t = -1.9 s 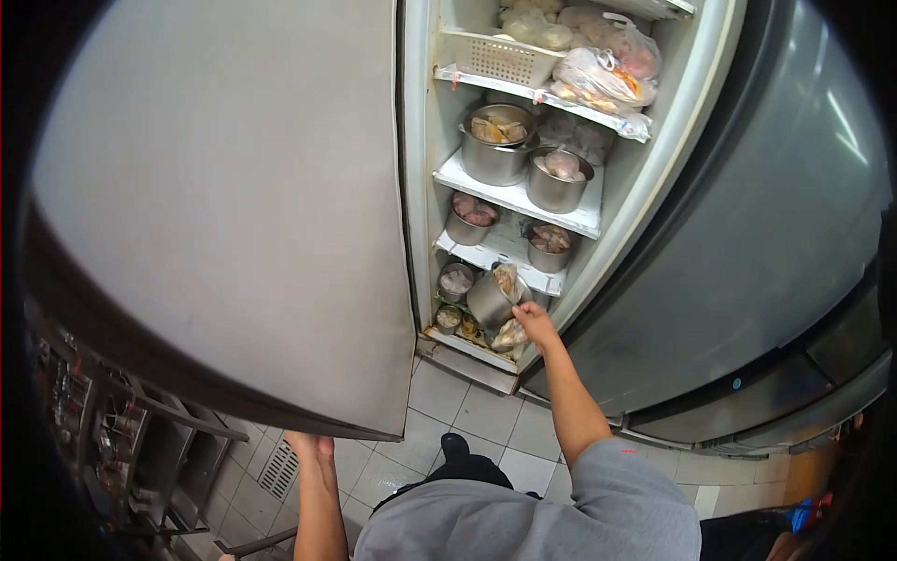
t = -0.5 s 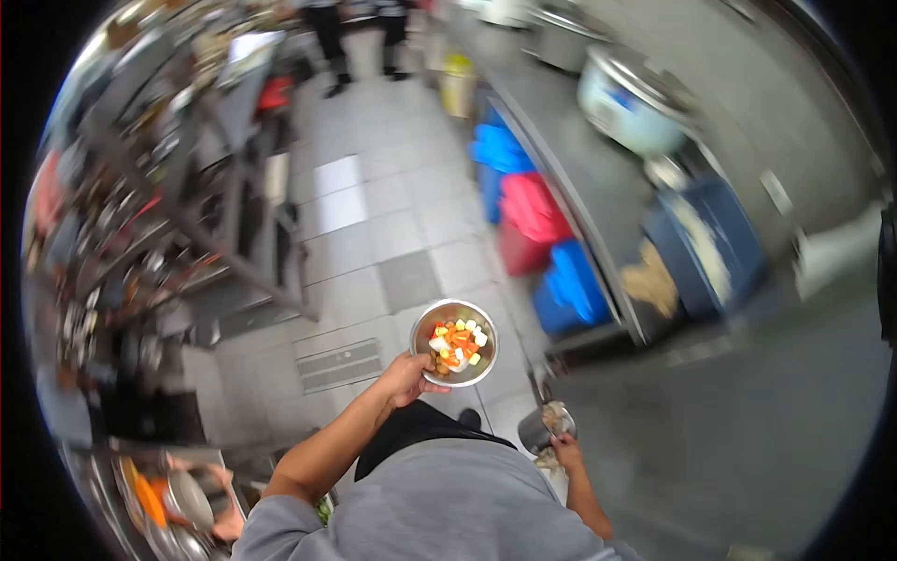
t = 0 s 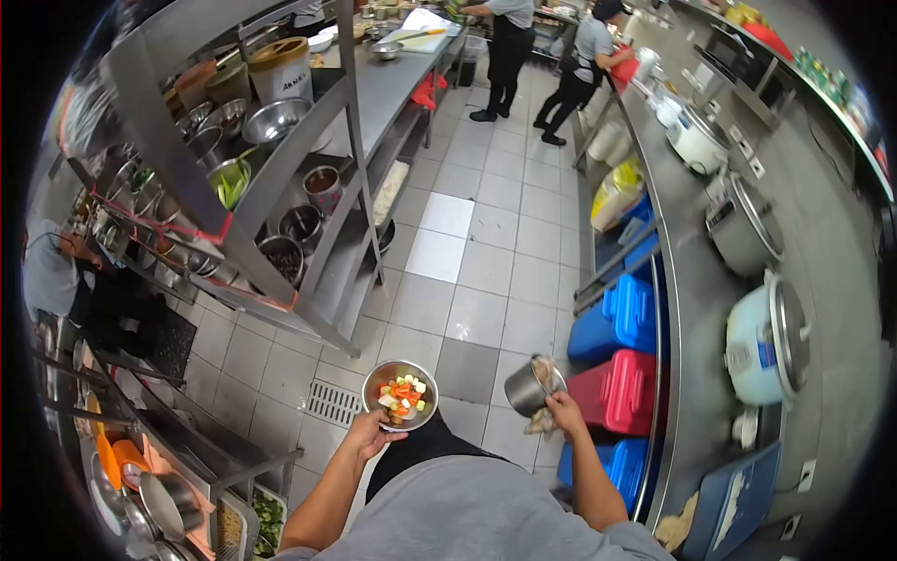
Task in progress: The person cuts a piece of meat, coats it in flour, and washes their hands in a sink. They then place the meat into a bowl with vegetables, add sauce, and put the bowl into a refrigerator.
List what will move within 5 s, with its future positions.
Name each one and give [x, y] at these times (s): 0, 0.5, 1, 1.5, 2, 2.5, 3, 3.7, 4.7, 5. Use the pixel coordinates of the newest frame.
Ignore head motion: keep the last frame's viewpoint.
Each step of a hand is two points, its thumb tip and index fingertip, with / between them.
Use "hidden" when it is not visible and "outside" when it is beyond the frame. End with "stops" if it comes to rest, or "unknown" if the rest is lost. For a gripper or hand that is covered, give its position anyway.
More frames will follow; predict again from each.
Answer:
steel pot of bagged meat: [534, 386] [400, 121] [343, 123] stops
steel bowl of diced vegetables: [399, 396] [396, 253] [417, 163] [418, 76] [403, 54] stops
small plastic bag of meat: [541, 421] [421, 140] [390, 112] [490, 79] [457, 38] [418, 27] stops
knife with orange handle: [423, 32] [423, 32] [423, 32] [423, 32] [423, 32] [423, 32] [419, 31] [415, 34] [405, 41] [412, 45]
left hand: [387, 418]/[394, 406] [392, 264]/[394, 260] [419, 165]/[419, 168] [416, 71]/[415, 73] [424, 49]/[419, 54] [424, 33]/[419, 35] [417, 34]/[414, 38] [418, 39]/[418, 43] [408, 35]/[407, 37] [408, 28]/[408, 33]
right hand: [545, 400]/[547, 405] [414, 121]/[419, 121] [377, 103]/[371, 99] [493, 77]/[491, 84] [466, 38]/[460, 43] [421, 25]/[419, 31] [435, 28]/[427, 25] [432, 34]/[432, 35] [418, 45]/[410, 43] [420, 27]/[419, 28]

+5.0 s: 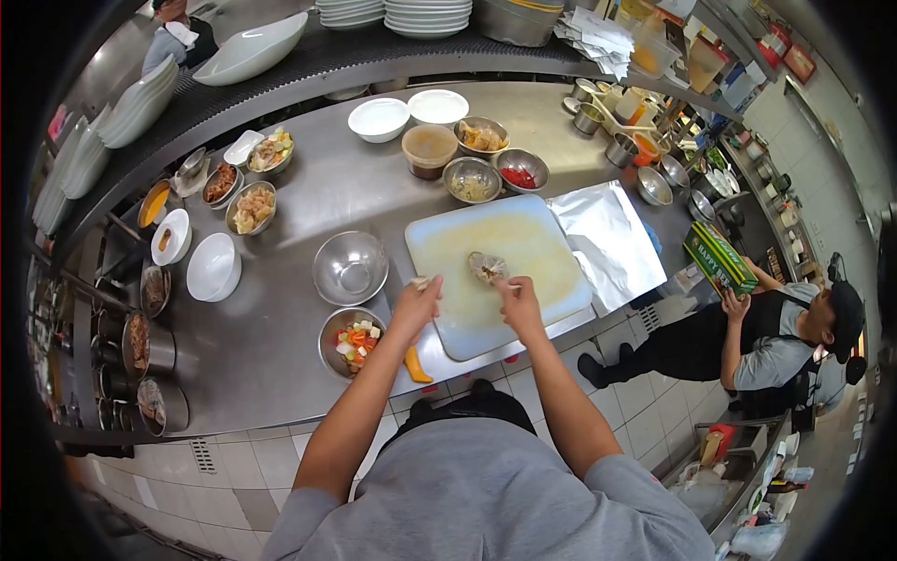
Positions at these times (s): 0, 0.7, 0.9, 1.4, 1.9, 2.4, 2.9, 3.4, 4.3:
steel bowl of diced vegetables: [353, 342] [353, 342] [353, 342] [353, 342] [353, 342] [353, 342] [353, 342] [354, 346] [581, 213]
small plastic bag of meat: [488, 268] [417, 294] [369, 320] [352, 341] [333, 299] [329, 309] [391, 347] [536, 358] [626, 341]
left hand: [437, 282]/[438, 290] [394, 271]/[402, 272] [340, 299]/[350, 300] [339, 322]/[344, 319] [336, 322]/[338, 318] [319, 305]/[321, 300] [395, 348]/[372, 302] [335, 366]/[331, 363] [585, 210]/[581, 209]
right hand: [492, 289]/[502, 281] [443, 288]/[436, 277] [390, 311]/[389, 308] [335, 307]/[334, 301] [330, 272]/[328, 270] [326, 294]/[327, 290] [398, 334]/[396, 331] [538, 339]/[537, 336] [627, 321]/[624, 323]

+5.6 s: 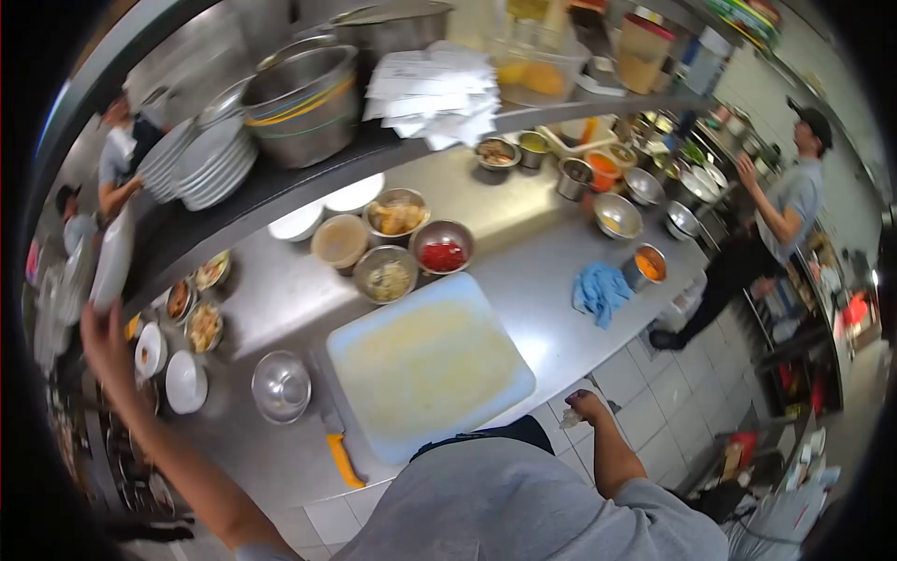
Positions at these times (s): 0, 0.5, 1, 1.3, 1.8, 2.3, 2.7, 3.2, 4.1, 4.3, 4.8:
small plastic bag of meat: [573, 415] [638, 400] [709, 285] hidden hidden hidden hidden hidden hidden hidden hidden
white square dish: [112, 259] [512, 320] [510, 221] [501, 191] stops
steel cup of carrot slices: [645, 266] [645, 266] [645, 266] [646, 268] [621, 265] [370, 309] [320, 304] [336, 297] stops
empty steel mixing bowl: [282, 387] [282, 387] [282, 387] [282, 387] [282, 387] [282, 387] [282, 387] [282, 385] [417, 462] [511, 444] [545, 471]
white paper order ticket: hidden hidden hidden hidden hidden hidden hidden hidden [736, 54] [732, 51] [678, 36]
left hand: [110, 311]/[98, 301] [507, 349]/[495, 333] [541, 233]/[540, 226] [638, 253]/[628, 255] [615, 254]/[608, 262] [349, 315]/[352, 322] [310, 316]/[314, 318] [269, 398]/[244, 396] [444, 493]/[430, 490] [518, 474]/[509, 466] [559, 502]/[539, 498]
right hand: [566, 399]/[569, 400] [642, 391]/[643, 389] [718, 278]/[719, 282] [714, 252]/[712, 253] [701, 290]/[700, 290] [655, 354]/[654, 356] [648, 369]/[647, 371] [652, 340]/[654, 336] [693, 173]/[683, 170] [724, 65]/[711, 62] [672, 43]/[666, 46]

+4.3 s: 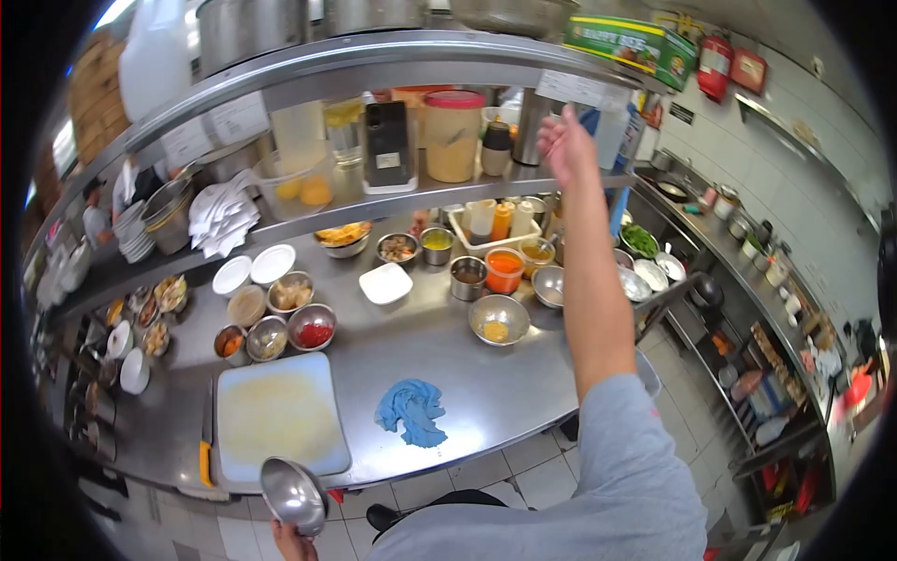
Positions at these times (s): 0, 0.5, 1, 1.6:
empty steel mixing bowl: [293, 495] [315, 531] outside outside
white paper order ticket: [569, 88] [379, 109] [267, 113] [288, 124]
left hand: [287, 519]/[286, 511] outside/[300, 549] outside outside
right hand: [569, 113]/[555, 116] [394, 118]/[405, 122] [284, 116]/[296, 120] [308, 135]/[316, 142]

